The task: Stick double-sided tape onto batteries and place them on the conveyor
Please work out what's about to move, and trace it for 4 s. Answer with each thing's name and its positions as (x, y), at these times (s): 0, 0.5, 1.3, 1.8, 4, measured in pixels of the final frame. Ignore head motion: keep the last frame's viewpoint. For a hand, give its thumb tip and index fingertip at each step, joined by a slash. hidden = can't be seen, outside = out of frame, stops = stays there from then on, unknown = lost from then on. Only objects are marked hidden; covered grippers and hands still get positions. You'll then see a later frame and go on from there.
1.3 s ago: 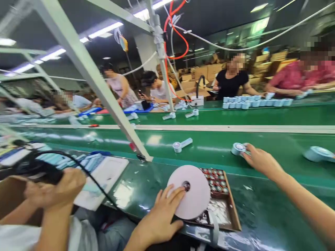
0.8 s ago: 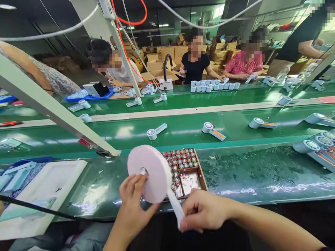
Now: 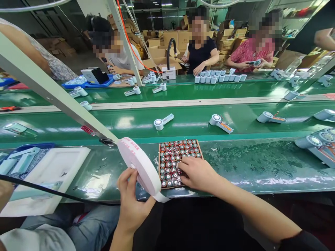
white double-sided tape roll: (139, 166) (147, 164) (156, 165) (161, 163) (170, 140)
light blue fan housing: (163, 122) (163, 122) (163, 122) (163, 122) (194, 126)
orange cylindrical battery: hidden hidden (206, 156) (210, 165) hidden
left hand: (154, 186)/(144, 171) (156, 185)/(147, 167) (160, 186)/(161, 167) (165, 179)/(170, 165) (192, 131)/(189, 128)
right hand: (183, 176)/(183, 172) (178, 174)/(177, 173) (213, 158)/(217, 147) (196, 165)/(195, 154) unknown

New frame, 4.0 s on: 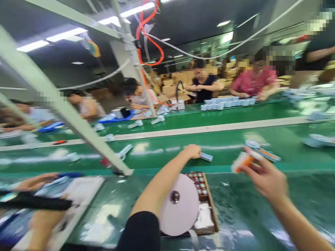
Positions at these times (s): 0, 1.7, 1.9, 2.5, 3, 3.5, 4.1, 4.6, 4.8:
white double-sided tape roll: (178, 202) (178, 202) (178, 202) (166, 189) (162, 191) (165, 191) (170, 195) (180, 197) (183, 197)
light blue fan housing: (203, 155) hidden hidden (238, 150) stops
orange cylindrical battery: hidden hidden hidden hidden hidden hidden (225, 210) (234, 210) (235, 210)

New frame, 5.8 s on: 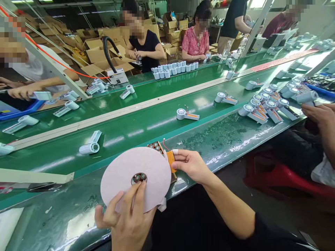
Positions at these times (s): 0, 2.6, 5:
white double-sided tape roll: (136, 179) (145, 171) hidden
light blue fan housing: (91, 144) (138, 138) hidden
orange cylindrical battery: (171, 161) (179, 142) hidden
left hand: (152, 196)/(145, 183) (137, 140)/(135, 138) unknown
right hand: (170, 166)/(166, 154) (177, 141)/(177, 135) outside

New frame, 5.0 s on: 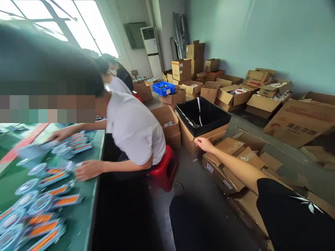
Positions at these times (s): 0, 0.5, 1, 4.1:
cardboard bin with black liner: (202, 123) (196, 115) (196, 116) (198, 122)
long white tape backing strip: (199, 112) (199, 112) (199, 112) (207, 160)
right hand: (193, 143)/(195, 144) (191, 127)/(197, 128) (191, 138)/(195, 140) (207, 166)/(208, 174)

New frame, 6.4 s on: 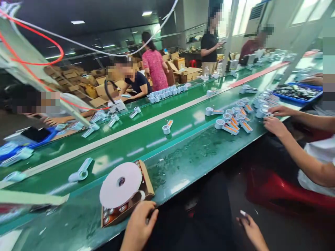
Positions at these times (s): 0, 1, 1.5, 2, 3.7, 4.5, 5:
white double-sided tape roll: (121, 183) hidden hidden (82, 207) (132, 176) (121, 198) (121, 198)
light blue fan housing: (81, 172) (81, 172) (81, 172) (81, 172) (81, 172) (81, 172) (96, 167)
orange cylindrical battery: hidden hidden hidden (125, 191) (161, 158) (195, 155) (184, 154)
right hand: (243, 215)/(239, 212) (127, 250)/(138, 248) (127, 231)/(137, 211) (122, 194)/(123, 194) (158, 159)/(161, 157) (194, 156)/(196, 150) unknown

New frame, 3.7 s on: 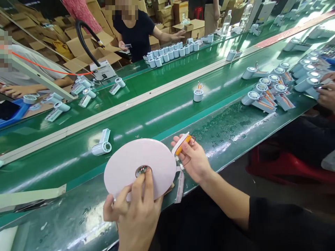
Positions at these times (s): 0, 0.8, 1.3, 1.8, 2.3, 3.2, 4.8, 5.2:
white double-sided tape roll: (140, 169) (129, 198) stops
light blue fan housing: (102, 144) (102, 144) (90, 154) (156, 133) (153, 132) (161, 131) hidden (167, 117)
orange cylindrical battery: (183, 145) (218, 136) (206, 136) (191, 135) (157, 126) hidden hidden (174, 118)
left hand: (160, 186)/(149, 170) (117, 148)/(116, 145) (104, 160)/(97, 160) (154, 137)/(153, 135) (154, 130)/(152, 129) (162, 127)/(159, 126) (111, 163)/(115, 157) (107, 159)/(113, 157)
right hand: (181, 147)/(180, 142) (217, 138)/(218, 131) unknown

